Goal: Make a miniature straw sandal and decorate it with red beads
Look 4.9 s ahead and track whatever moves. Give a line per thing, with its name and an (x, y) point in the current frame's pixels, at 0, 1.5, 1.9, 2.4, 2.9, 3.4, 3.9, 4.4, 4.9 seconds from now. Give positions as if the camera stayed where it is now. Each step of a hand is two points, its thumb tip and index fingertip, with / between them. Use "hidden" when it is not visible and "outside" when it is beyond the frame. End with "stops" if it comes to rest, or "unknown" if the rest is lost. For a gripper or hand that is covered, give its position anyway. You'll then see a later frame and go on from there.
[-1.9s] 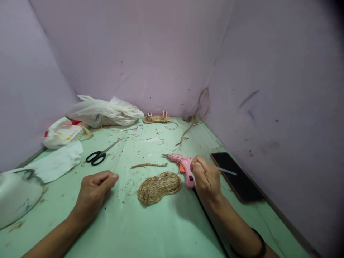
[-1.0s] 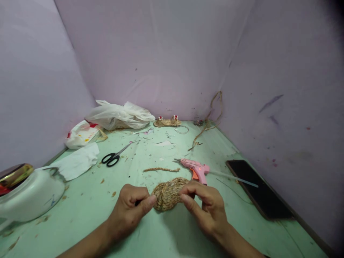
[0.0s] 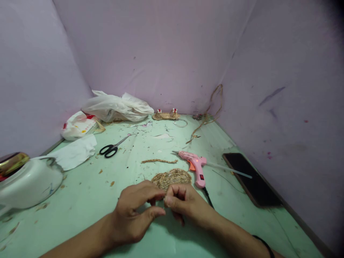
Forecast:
woven straw sandal sole: (171, 180) (171, 180) (171, 180) (171, 180) (171, 180) (163, 183) (165, 180) (165, 182) (164, 185)
left hand: (162, 207)/(167, 197) (154, 198)/(164, 196) (143, 200)/(134, 215) (156, 200)/(160, 212) (131, 170)/(130, 179) (154, 199)/(157, 197) (153, 197)/(155, 199) (154, 196)/(158, 196) (149, 199)/(157, 196)
right hand: (161, 199)/(171, 206) (161, 190)/(163, 204) (159, 196)/(152, 204) (156, 201)/(161, 211) (179, 186)/(179, 201) (167, 197)/(165, 196) (166, 196)/(164, 194) (173, 200)/(164, 193) (175, 202)/(167, 191)

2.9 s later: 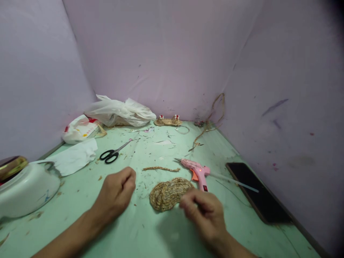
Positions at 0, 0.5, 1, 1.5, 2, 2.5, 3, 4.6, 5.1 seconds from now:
woven straw sandal sole: (170, 193) (166, 192) (169, 189) (169, 191) (167, 195) (168, 193) (172, 193) (179, 191) (168, 191)
left hand: (134, 178)/(132, 188) (156, 211)/(159, 208) (155, 208)/(158, 210) (156, 207)/(160, 207) (151, 210)/(159, 207) (160, 182)/(165, 187) (157, 173)/(160, 169) unknown
right hand: (184, 198)/(185, 215) (170, 209)/(168, 207) (169, 208)/(167, 206) (177, 212)/(167, 204) (179, 214)/(170, 203) (181, 200)/(176, 196) (188, 193)/(185, 183) (191, 187)/(189, 176) (178, 201)/(174, 192)

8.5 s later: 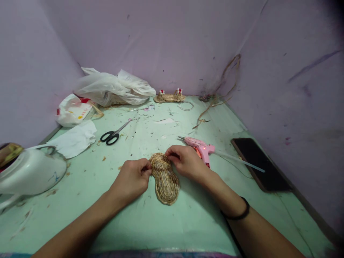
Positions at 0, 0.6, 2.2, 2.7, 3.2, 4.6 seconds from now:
short braided straw strap: (160, 164) (161, 161) (164, 172) (166, 172) (167, 175) (159, 163)
left hand: (149, 171)/(149, 176) (149, 174)/(151, 178) (161, 186)/(154, 193) (163, 190)/(161, 197) (161, 203)/(152, 214) (150, 172)/(150, 178)

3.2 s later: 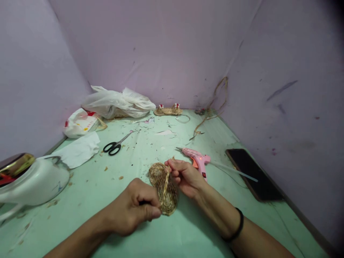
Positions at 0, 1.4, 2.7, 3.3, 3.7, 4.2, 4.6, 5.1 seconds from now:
short braided straw strap: (166, 183) (159, 173) (160, 173) (159, 173) (159, 175) stops
left hand: (161, 209)/(153, 221) (150, 182)/(150, 188) (151, 183)/(149, 188) (150, 183)/(148, 189) (148, 183)/(148, 189) (144, 188)/(147, 189) stops
right hand: (166, 162)/(169, 165) (167, 166)/(161, 166) (171, 169)/(166, 167) (170, 170)/(164, 168) (170, 170)/(165, 168) (169, 171)/(166, 171) stops

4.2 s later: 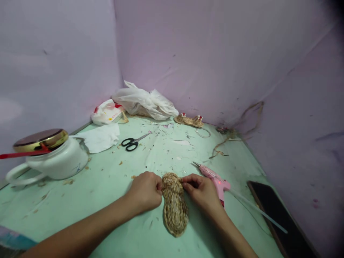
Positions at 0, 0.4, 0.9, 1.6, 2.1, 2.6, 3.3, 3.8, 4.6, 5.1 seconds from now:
left hand: (155, 194)/(158, 197) (156, 195)/(159, 197) (156, 195)/(158, 198) (157, 193)/(159, 198) (159, 196)/(158, 200) (159, 196)/(159, 200) (159, 196)/(158, 199) (165, 195)/(163, 200) (161, 194)/(161, 201) (162, 193)/(159, 200)

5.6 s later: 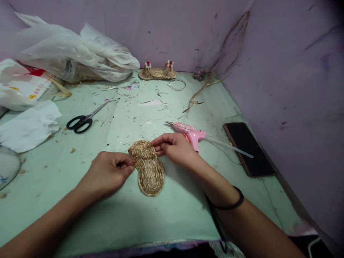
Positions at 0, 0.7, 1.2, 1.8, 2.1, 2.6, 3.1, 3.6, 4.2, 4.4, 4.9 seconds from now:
woven straw sandal sole: (148, 168) (148, 168) (148, 168) (148, 168) (148, 168) (145, 175) (146, 176) (144, 170) (148, 159) (148, 162) (151, 164)
short braided straw strap: (144, 157) (144, 157) (141, 156) (144, 157) (139, 158) (141, 161) (145, 164) (140, 161) (141, 157) (139, 161) (142, 164)
right hand: (160, 149)/(149, 146) (157, 152)/(150, 148) (155, 152)/(149, 147) (155, 149)/(150, 141) (152, 147)/(148, 143) (153, 151)/(156, 144) (153, 152)/(160, 143) (154, 149)/(160, 136) (155, 143)/(160, 130) (152, 145)/(159, 131) (156, 145)/(163, 133)

